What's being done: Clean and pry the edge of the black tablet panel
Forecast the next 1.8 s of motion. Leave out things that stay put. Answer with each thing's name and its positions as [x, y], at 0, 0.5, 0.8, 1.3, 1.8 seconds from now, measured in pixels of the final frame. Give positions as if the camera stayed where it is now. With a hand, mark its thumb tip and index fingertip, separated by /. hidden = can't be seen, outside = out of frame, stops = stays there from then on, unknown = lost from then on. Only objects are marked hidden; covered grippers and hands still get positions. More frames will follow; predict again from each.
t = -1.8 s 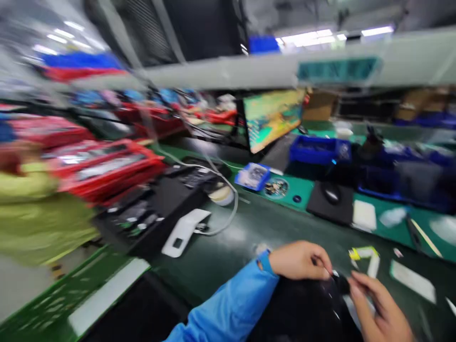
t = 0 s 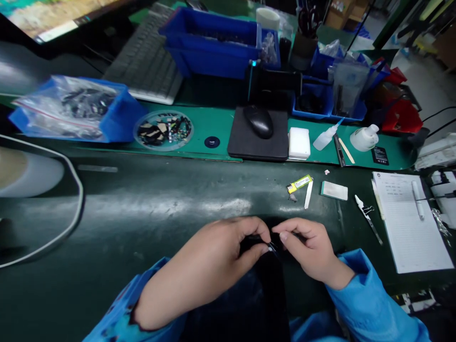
right hand: [280, 233]/[272, 232] [279, 233]/[270, 233] [278, 233]/[270, 232] [277, 233]/[268, 230] [288, 221]/[281, 217]

